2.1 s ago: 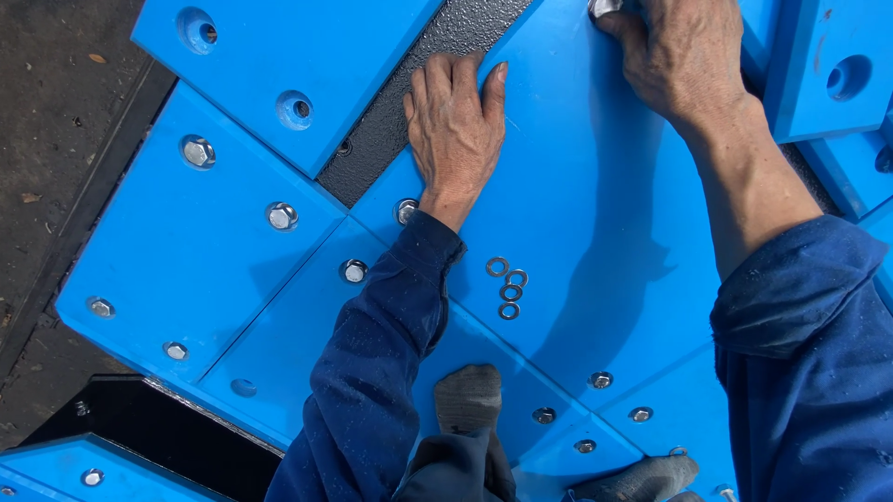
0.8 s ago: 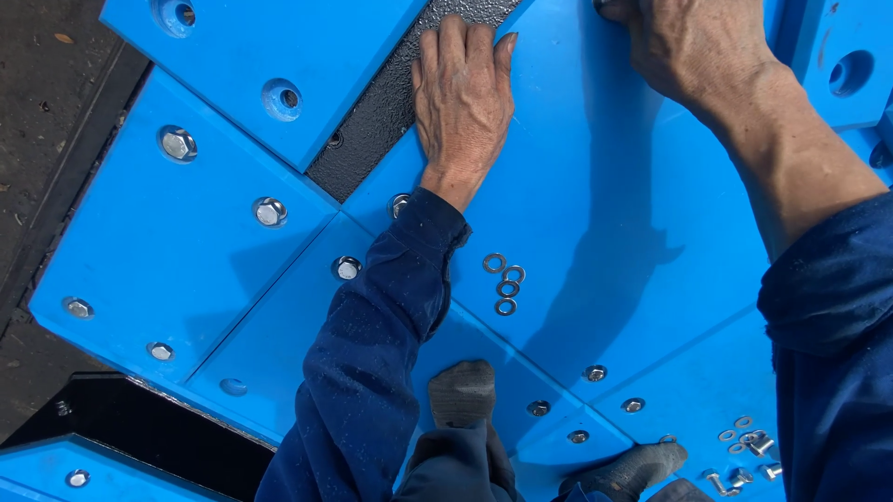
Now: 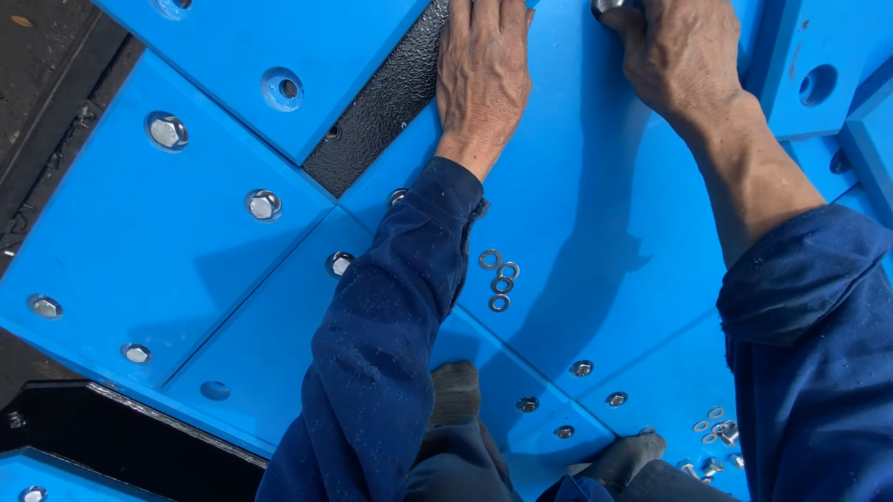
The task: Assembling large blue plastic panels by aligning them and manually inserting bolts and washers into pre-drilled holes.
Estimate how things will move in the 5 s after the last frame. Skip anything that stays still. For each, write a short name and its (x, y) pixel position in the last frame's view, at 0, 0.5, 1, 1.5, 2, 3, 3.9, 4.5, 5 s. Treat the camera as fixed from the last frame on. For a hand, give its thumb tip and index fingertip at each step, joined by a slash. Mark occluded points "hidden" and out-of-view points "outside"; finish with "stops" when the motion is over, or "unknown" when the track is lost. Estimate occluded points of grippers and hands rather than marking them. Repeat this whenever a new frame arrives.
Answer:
steel hex bolt: (607, 4) (607, 3) (607, 2) hidden hidden (614, 156) hidden hidden hidden
steel flat washer: hidden hidden hidden hidden hidden (603, 145) (612, 115) (636, 128) (595, 195)
left hand: (530, 19)/outside (525, 17)/(512, 7) (527, 27)/outside (530, 9)/outside (528, 5)/(510, 11) (548, 4)/(522, 0) outside (587, 29)/outside outside
right hand: (620, 22)/(628, 2) outside/(626, 0) (617, 10)/(637, 1) outside outside (593, 159)/(599, 146) (600, 127)/(617, 107) (615, 142)/(630, 137) (577, 205)/(589, 201)

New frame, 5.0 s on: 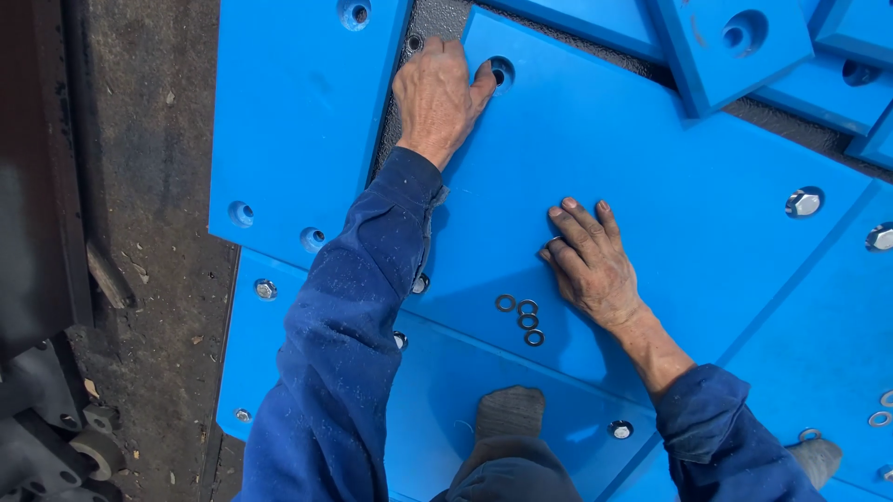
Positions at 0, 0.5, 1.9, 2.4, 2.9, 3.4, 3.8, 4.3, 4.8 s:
narrow blue plastic panel: (300, 119) (300, 119) (300, 119) (345, 147) (348, 147) (354, 151) (360, 148) (353, 141) (356, 157)
steel flat washer: (554, 241) (561, 254) (584, 298) stops
left hand: (488, 66)/(455, 67) (474, 100)/(454, 82) (376, 301)/(370, 278) (296, 157)/(235, 143) (313, 173)/(251, 153) (316, 172)/(250, 149) (320, 173)/(253, 151) (316, 175)/(256, 160) (365, 220)/(300, 164)
right hand: (543, 255)/(551, 248) (540, 275)/(559, 274) (650, 337)/(675, 319) (643, 333)/(677, 318) (595, 318)/(626, 293) (610, 330)/(640, 292) (617, 313)/(636, 287) (625, 314)/(641, 291) (621, 312)/(643, 293)

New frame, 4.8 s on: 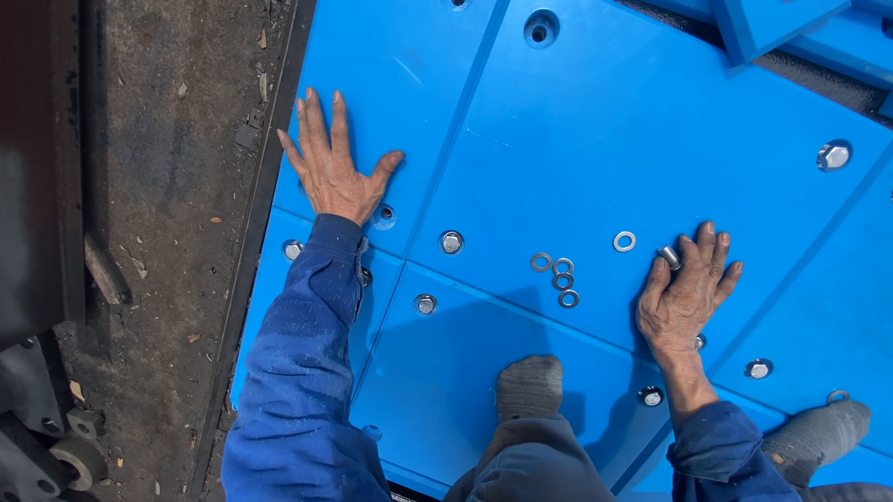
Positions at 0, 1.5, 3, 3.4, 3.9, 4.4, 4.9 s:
narrow blue plastic panel: (388, 112) (387, 76) stops
steel hex bolt: (670, 258) (569, 139) (587, 111) (564, 15) (536, 11) (534, 18) (533, 25)
steel flat washer: (624, 241) (576, 134) (554, 114) (538, 40) (538, 40) hidden hidden
left hand: (405, 162)/(344, 101) (450, 274)/(442, 190) (442, 277)/(432, 205) (445, 278)/(437, 198) (447, 278)/(439, 190) stops
right hand: (659, 257)/(680, 238) (566, 151)/(576, 129) (558, 113)/(553, 73) (543, 28)/outside (541, 23)/outside (552, 30)/(526, 14) (536, 29)/(557, 24)

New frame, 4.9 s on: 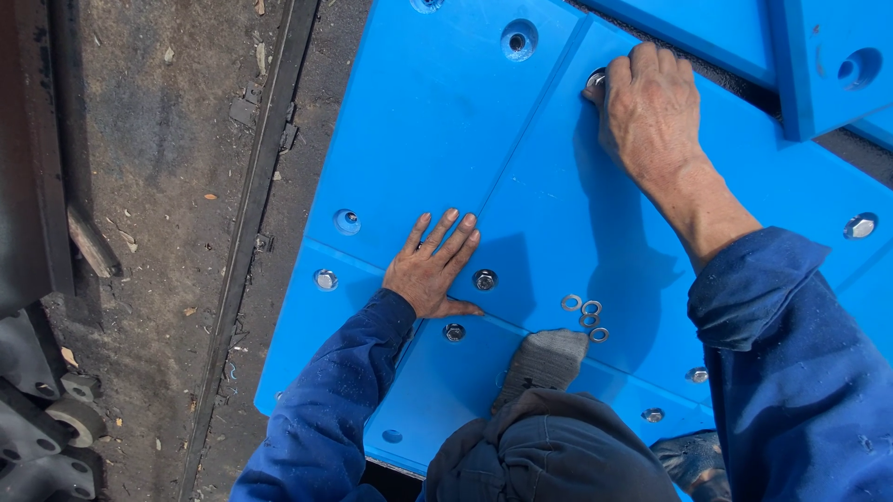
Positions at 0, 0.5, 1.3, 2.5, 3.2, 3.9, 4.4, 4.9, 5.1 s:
group of four washers: (587, 315) (587, 315) (587, 315) (587, 315) (587, 315) (587, 315) (606, 314) (629, 291) (639, 281)
pile of bolts and washers: hidden hidden hidden hidden hidden outside outside outside (837, 295)
left hand: (480, 316)/(477, 233) (480, 316)/(479, 232) (480, 315)/(480, 233) (480, 317)/(480, 233) (480, 314)/(479, 230) (488, 313)/(481, 223) (620, 367)/(662, 306) (665, 291)/(708, 277) (688, 262)/(731, 242)
right hand: (600, 86)/(623, 83) (604, 99)/(613, 87) (610, 90)/(634, 87) (616, 88)/(622, 75) (618, 95)/(624, 75) (870, 320)/outside outside outside (834, 300)/(887, 298)

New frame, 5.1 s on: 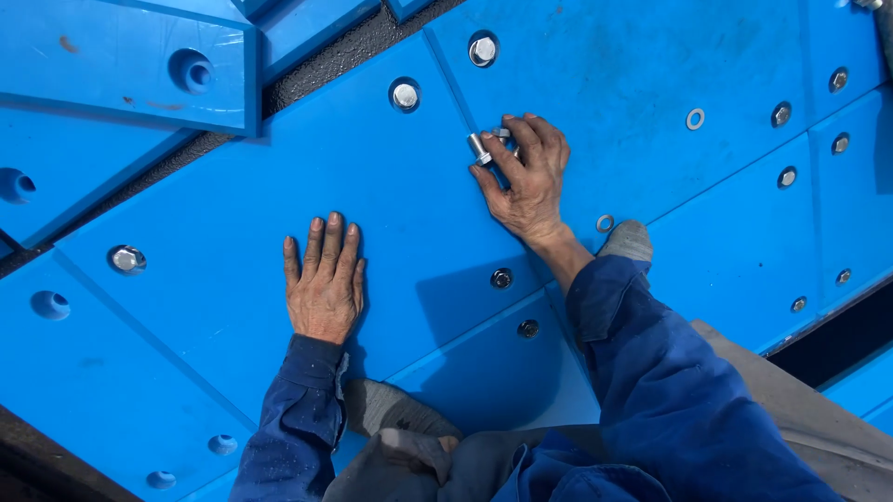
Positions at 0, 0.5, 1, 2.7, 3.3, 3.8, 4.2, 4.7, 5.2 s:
group of four washers: (357, 310) (344, 280) (328, 288) stops
pile of bolts and washers: (491, 146) (388, 238) stops
left hand: (364, 263)/(359, 227) (328, 266)/(309, 230) (310, 303)/(281, 279) (195, 496)/outside outside outside/(195, 494) outside/(195, 495) outside/(184, 494) outside
right hand: (471, 170)/(482, 138) (531, 157)/(556, 112) (515, 163)/(558, 120) unknown

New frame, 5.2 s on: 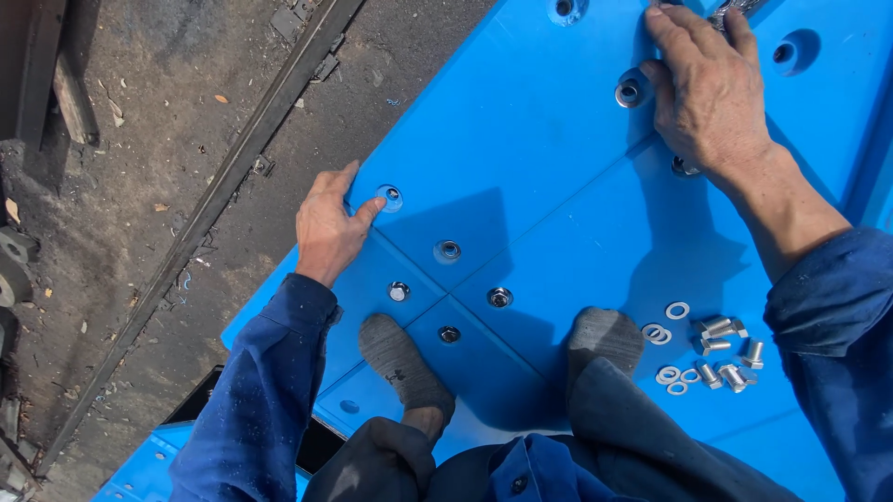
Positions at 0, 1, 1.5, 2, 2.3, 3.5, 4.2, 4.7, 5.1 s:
steel hex bolt: hidden (758, 327) (757, 345) (660, 100) (627, 92) (642, 92) (649, 93) stops
steel bolt and washer pair: hidden hidden (698, 316) (698, 316) (698, 316) (698, 316) (698, 316) (679, 282) (587, 89)
right hand: (652, 69)/(657, 23) (866, 164)/(878, 160) (745, 349)/(762, 339) (668, 115)/(666, 89) (646, 101)/(631, 85) (650, 101)/(664, 81) (698, 178)/(715, 149) (669, 308)/(671, 284) (587, 111)/(571, 93)

